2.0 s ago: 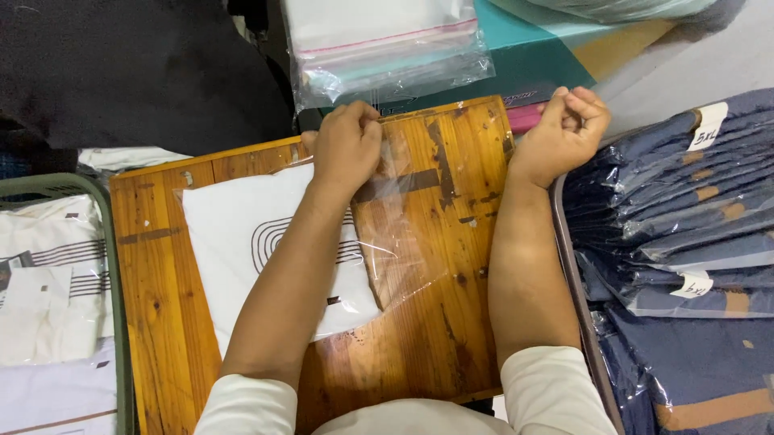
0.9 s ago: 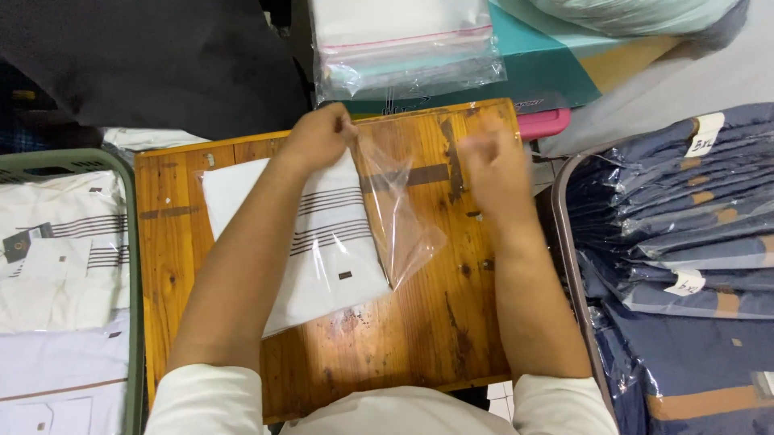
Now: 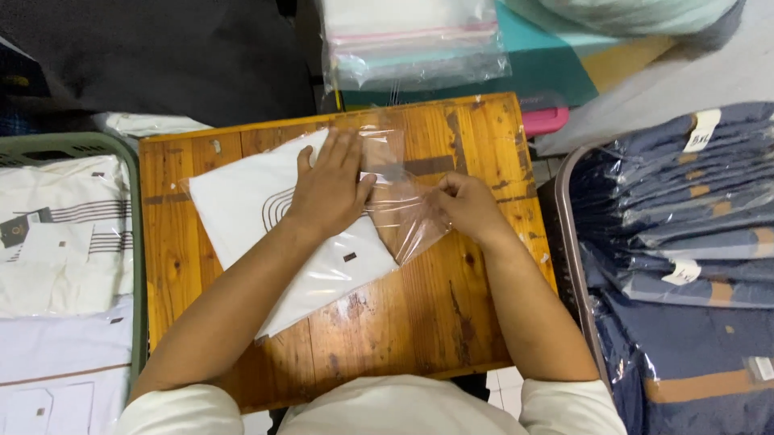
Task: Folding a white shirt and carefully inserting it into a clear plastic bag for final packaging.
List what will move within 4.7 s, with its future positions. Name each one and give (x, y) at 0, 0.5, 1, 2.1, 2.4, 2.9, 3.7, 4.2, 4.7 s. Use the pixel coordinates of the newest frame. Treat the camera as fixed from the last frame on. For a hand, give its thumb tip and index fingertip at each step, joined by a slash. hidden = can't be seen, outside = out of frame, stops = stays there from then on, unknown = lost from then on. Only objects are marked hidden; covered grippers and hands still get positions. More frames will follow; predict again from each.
folded white striped shirt in clear plastic bag: (302, 230) (305, 228) (311, 229) (353, 293) (358, 287) (357, 288) (356, 283) stops
left hand: (373, 172)/(360, 138) (363, 156)/(354, 121) (264, 149)/(263, 148) (253, 226)/(256, 224) (253, 228)/(258, 228) (263, 278)/(270, 274) (263, 210)/(259, 204) (262, 203)/(265, 192) (247, 201)/(257, 190)
right hand: (435, 196)/(430, 199) (460, 201)/(458, 200) (383, 292)/(394, 277) (425, 211)/(424, 207) (437, 201)/(436, 198) (434, 206)/(436, 204) (423, 201)/(429, 185) (430, 187)/(425, 177) (440, 184)/(435, 178)

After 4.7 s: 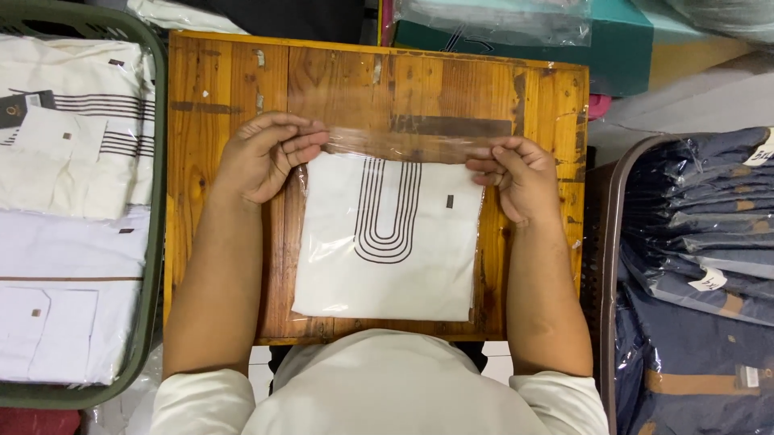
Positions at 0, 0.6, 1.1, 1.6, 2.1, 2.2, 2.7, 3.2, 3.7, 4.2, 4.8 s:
folded white striped shirt in clear plastic bag: (388, 236) (387, 237) (390, 241) (390, 246) (389, 254) (389, 254) (390, 254) (389, 255) (390, 255) (388, 225) (377, 181)
left hand: (293, 129)/(305, 118) (301, 167)/(307, 160) (302, 196)/(305, 181) (301, 220)/(302, 189) (297, 241)/(300, 204) (298, 242)/(301, 205) (298, 242)/(297, 196) (292, 236)/(290, 199) (311, 193)/(285, 158) (284, 168)/(292, 151) (277, 264)/(286, 256)
right hand: (497, 149)/(492, 142) (496, 188)/(492, 181) (507, 204)/(489, 200) (483, 228)/(488, 204) (482, 248)/(494, 205) (480, 249)/(493, 204) (476, 244)/(493, 204) (472, 243)/(488, 209) (496, 237)/(502, 210) (492, 192)/(493, 179) (490, 247)/(474, 246)

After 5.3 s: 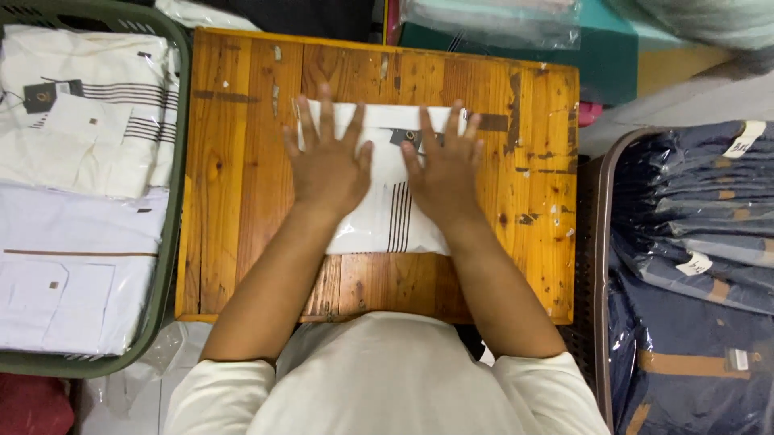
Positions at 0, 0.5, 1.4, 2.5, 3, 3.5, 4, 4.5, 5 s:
folded white striped shirt in clear plastic bag: (383, 179) (379, 176) (379, 175) (379, 176) (378, 174) (381, 184) (380, 179) (306, 120) outside
left hand: (365, 145)/(358, 110) (376, 149)/(367, 113) (375, 149)/(367, 117) (375, 148)/(366, 118) (380, 158)/(375, 126) (378, 176)/(371, 139) (301, 181)/(301, 181) (212, 136)/(212, 137) outside
right hand: (405, 144)/(423, 110) (383, 146)/(398, 111) (384, 147)/(397, 116) (393, 146)/(402, 116) (386, 157)/(398, 129) (396, 175)/(410, 141) (450, 182)/(456, 190) (391, 104)/(391, 95) outside

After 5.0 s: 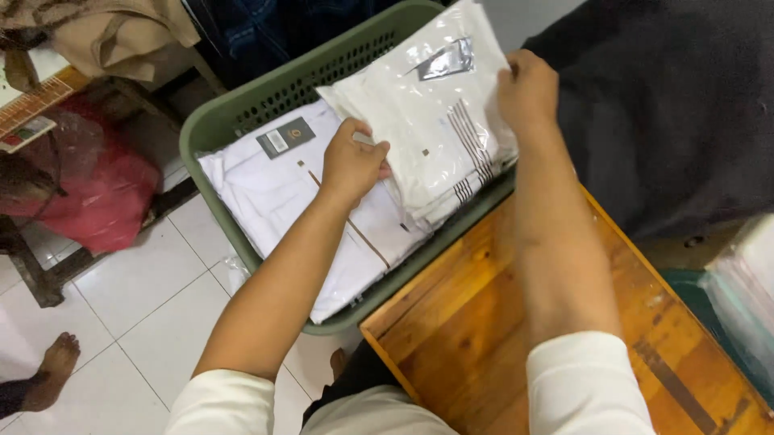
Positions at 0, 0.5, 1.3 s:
left hand: (387, 144)/(376, 139) (388, 155)/(369, 117) (420, 164)/(395, 131)
right hand: (511, 76)/(504, 67) (428, 113)/(452, 74) (406, 149)/(438, 112)

